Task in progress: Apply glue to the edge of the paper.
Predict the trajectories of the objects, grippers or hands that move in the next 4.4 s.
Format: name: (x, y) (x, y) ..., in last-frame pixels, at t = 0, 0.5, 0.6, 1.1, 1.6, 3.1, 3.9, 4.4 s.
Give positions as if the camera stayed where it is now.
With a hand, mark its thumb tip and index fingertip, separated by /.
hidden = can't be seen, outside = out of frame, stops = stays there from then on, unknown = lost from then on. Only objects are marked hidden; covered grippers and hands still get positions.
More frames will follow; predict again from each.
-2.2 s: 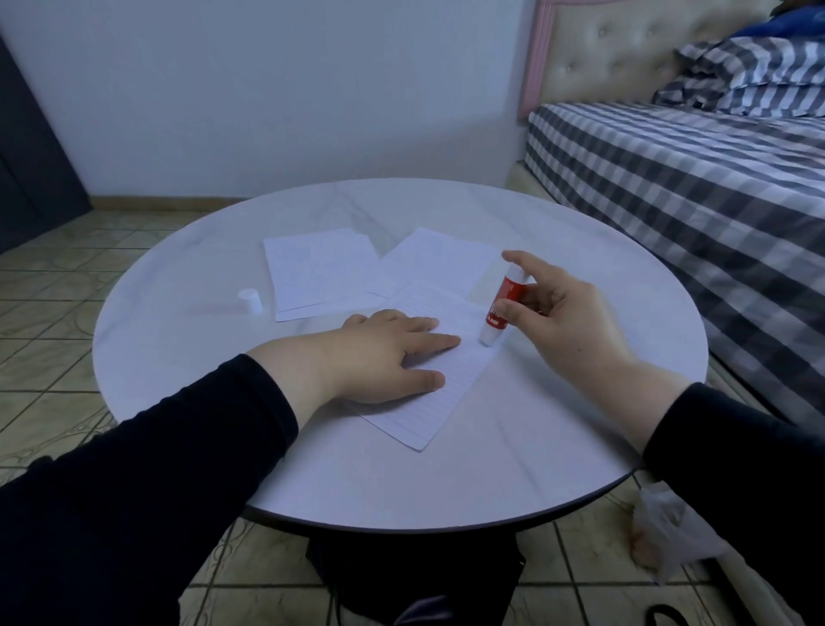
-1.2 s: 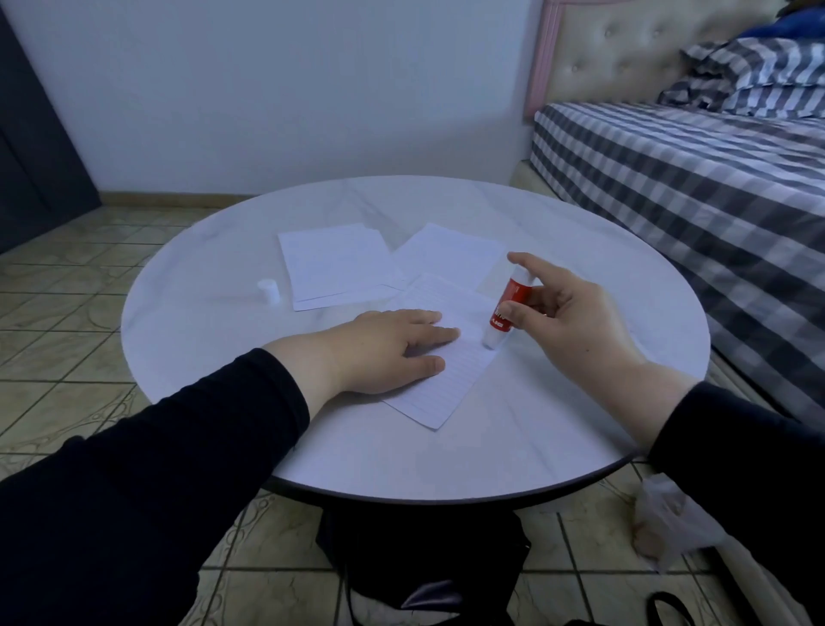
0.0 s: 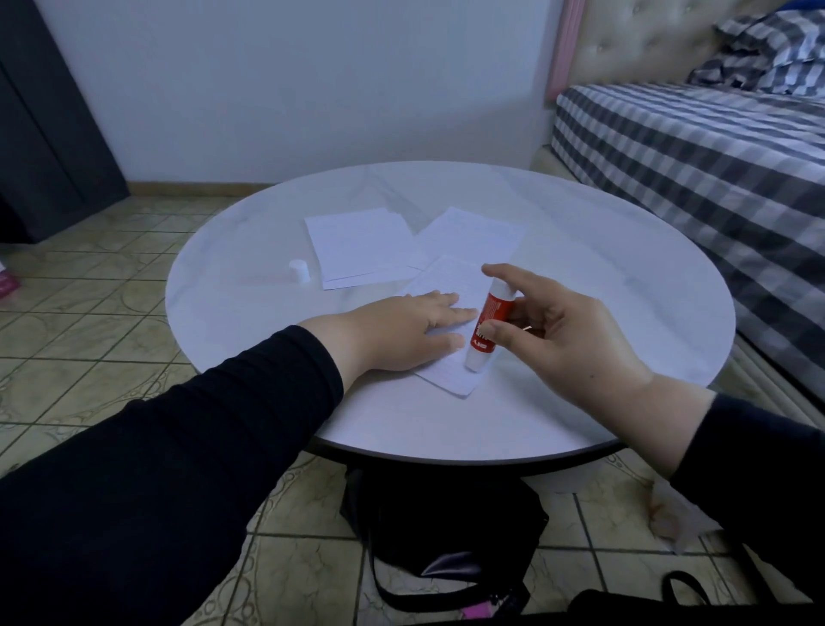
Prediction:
red and white glue stick: (490, 324) (505, 319) (521, 306) (584, 299) (601, 289) (608, 282) (596, 299) (582, 321)
lined paper sheet: (451, 329) (462, 326) (459, 324) (493, 328) (488, 326) (478, 328) stops
left hand: (460, 336)/(479, 309) (466, 336)/(478, 303) (473, 332)/(481, 300) (481, 341)/(513, 309) (539, 350)/(525, 312) (525, 342)/(530, 308) stops
right hand: (486, 326)/(484, 268) (498, 320)/(497, 263) (514, 305)/(517, 247) (577, 299)/(579, 242) (594, 290)/(599, 235) (602, 281)/(616, 227) (591, 297)/(603, 243) (574, 317)/(581, 263)

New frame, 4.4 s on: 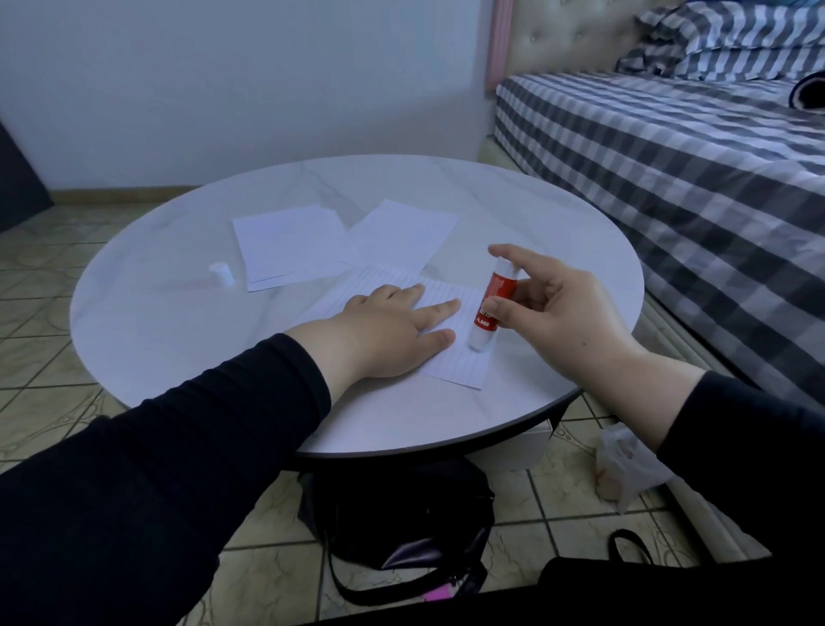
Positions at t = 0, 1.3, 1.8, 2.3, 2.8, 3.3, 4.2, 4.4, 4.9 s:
red and white glue stick: (494, 303) (498, 318) (532, 298) (532, 277) (540, 262) (550, 265) (521, 294) (491, 316) (490, 323)
lined paper sheet: (406, 319) (409, 318) (435, 326) (426, 337) (429, 344) stops
left hand: (450, 329)/(458, 296) (458, 321)/(460, 290) (440, 305)/(448, 292) (448, 354)/(474, 321) (462, 345)/(474, 313) (456, 351)/(471, 315) (445, 340)/(461, 310) (446, 342)/(461, 312) (434, 340)/(451, 312)
right hand: (486, 299)/(488, 246) (491, 315)/(491, 257) (524, 296)/(527, 242) (525, 274)/(534, 224) (533, 259)/(547, 204) (543, 260)/(560, 215) (511, 288)/(521, 234) (485, 311)/(488, 255) (482, 318)/(485, 262)

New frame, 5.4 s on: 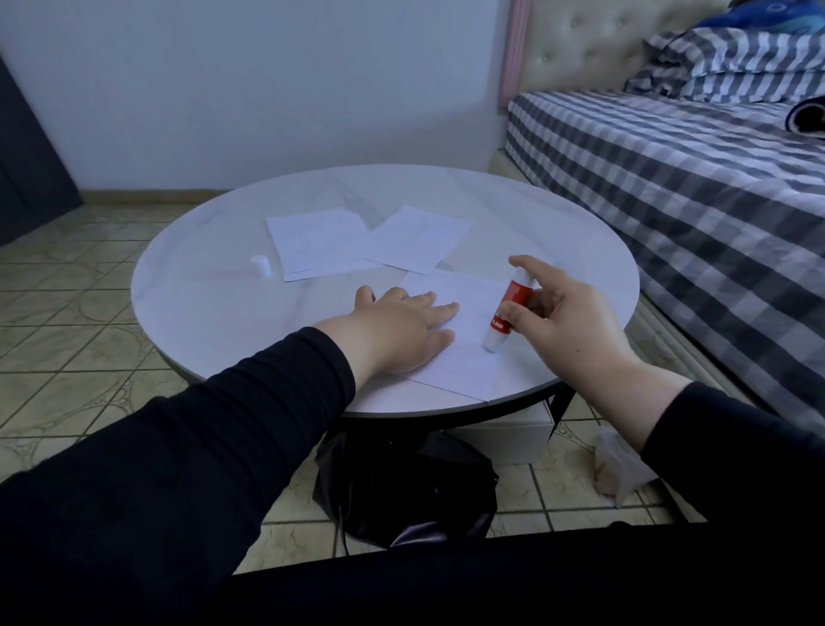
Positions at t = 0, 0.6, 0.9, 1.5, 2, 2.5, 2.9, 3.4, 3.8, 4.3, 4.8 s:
red and white glue stick: (511, 310) (522, 296) (536, 302) (538, 295) (542, 292) (534, 301) (528, 303) (524, 310) (508, 319) stops
lined paper sheet: (449, 327) (447, 319) (449, 318) (438, 327) stops
left hand: (449, 325)/(456, 300) (456, 317)/(451, 290) (460, 317)/(447, 291) (476, 334)/(480, 312) (480, 335)/(477, 309) (478, 329)/(469, 303) (473, 340)/(468, 306) (467, 348)/(467, 308) (465, 348)/(466, 310) stops
right hand: (504, 304)/(505, 256) (512, 294)/(518, 246) (529, 296)/(531, 250) (529, 292)/(533, 243) (531, 292)/(539, 241) (527, 296)/(531, 248) (521, 298)/(525, 249) (515, 306)/(518, 259) (501, 313)/(502, 264) stops

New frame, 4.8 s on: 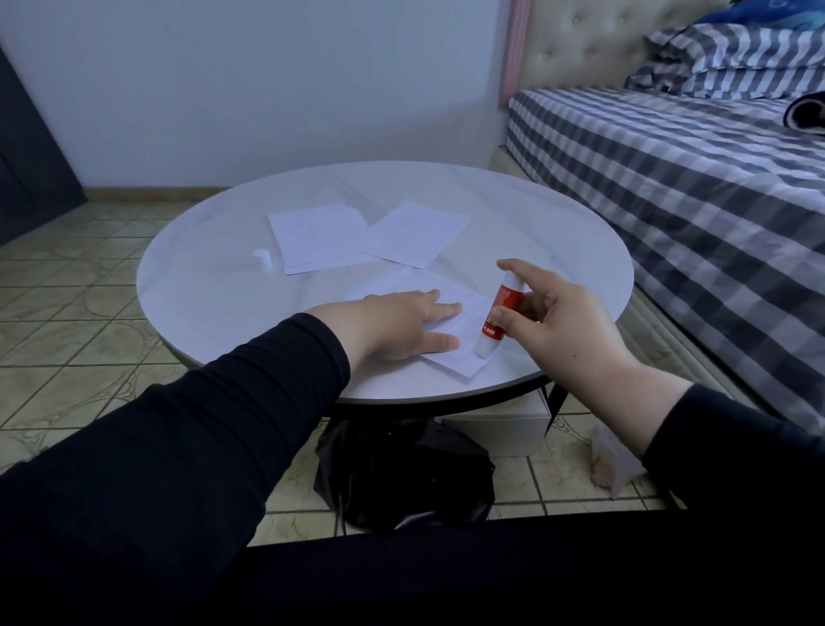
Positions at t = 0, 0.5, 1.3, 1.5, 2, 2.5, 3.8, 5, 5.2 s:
red and white glue stick: (500, 314) (501, 311) (504, 317) (535, 290) (540, 249) (531, 215) (528, 224) stops
lined paper sheet: (431, 321) (429, 323) (429, 325) (432, 324) (432, 324) (432, 324) (404, 329) (400, 319) (400, 319)
plain white paper sheet: (322, 236) (322, 236) (322, 236) (322, 236) (322, 236) (322, 236) (322, 236) (328, 222) (349, 229)
left hand: (455, 338)/(459, 299) (456, 340)/(460, 299) (455, 340)/(459, 299) (453, 341)/(459, 299) (454, 330)/(462, 309) (450, 315)/(455, 295) (396, 311)/(414, 300) (329, 242)/(332, 253) (322, 235)/(328, 245)
right hand: (493, 309)/(494, 260) (493, 306)/(492, 255) (494, 311)/(495, 267) (525, 287)/(538, 249) (541, 257)/(543, 234) (528, 227)/(522, 219) (443, 293)/(426, 272) (435, 301)/(417, 289) (439, 301)/(423, 294)

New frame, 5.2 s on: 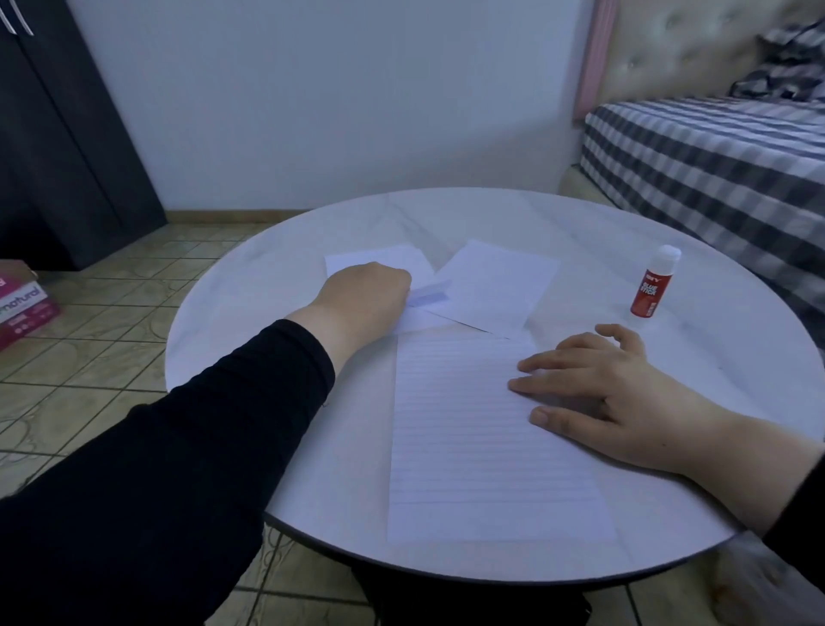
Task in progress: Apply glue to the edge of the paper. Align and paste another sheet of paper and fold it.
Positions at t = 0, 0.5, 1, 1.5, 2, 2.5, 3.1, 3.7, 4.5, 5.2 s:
lined paper sheet: (480, 423) (513, 412) (475, 448) stops
plain white paper sheet: (410, 281) (479, 255) (511, 337) (498, 344) (492, 344) (492, 349) (477, 359) (464, 359) stops
white paper sheet: (494, 285) (512, 284) (526, 278) stops
left hand: (378, 288)/(384, 301) (435, 234)/(447, 240) (416, 306)/(424, 303) (404, 332)/(411, 332) (395, 339)/(401, 335) (439, 339)/(440, 339) (425, 387)/(431, 394) (407, 390)/(406, 394) (421, 355)/(400, 312) (420, 352)/(407, 277)
right hand: (538, 405)/(510, 383) (562, 413)/(545, 387) (642, 342)/(677, 344) (571, 379)/(564, 381) (572, 375)/(562, 378) (565, 367)/(557, 377) (558, 391)/(549, 388) (577, 382)/(574, 377) (520, 343)/(522, 291) (523, 342)/(523, 272)

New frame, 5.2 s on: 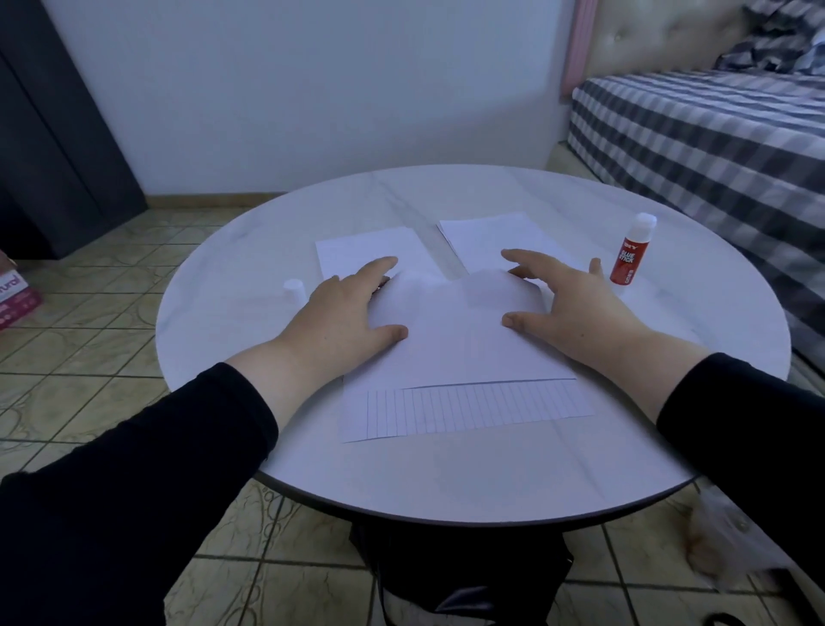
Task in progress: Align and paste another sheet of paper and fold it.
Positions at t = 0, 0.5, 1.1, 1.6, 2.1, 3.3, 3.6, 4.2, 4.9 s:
lined paper sheet: (462, 399) (462, 399) (462, 399) (462, 399) (462, 399) (462, 399) (462, 399) (443, 398) (463, 375)
plain white paper sheet: (454, 329) (456, 330) (469, 336) (466, 336) (463, 341) (454, 346) (455, 334) (446, 314) (460, 299)
left hand: (407, 322)/(393, 249) (431, 345)/(410, 294) (431, 343)/(423, 303) (431, 350)/(435, 326) (426, 363)/(432, 333) (419, 393)/(430, 355) (416, 364)/(416, 364) (410, 331)/(412, 337) (420, 313)/(412, 320)
right hand: (507, 310)/(506, 242) (508, 313)/(501, 243) (566, 330)/(526, 272) (606, 339)/(537, 314) (569, 347)/(547, 339) (530, 384)/(516, 371) (530, 365)/(524, 366) (506, 412)/(479, 389) (502, 426)/(479, 376)

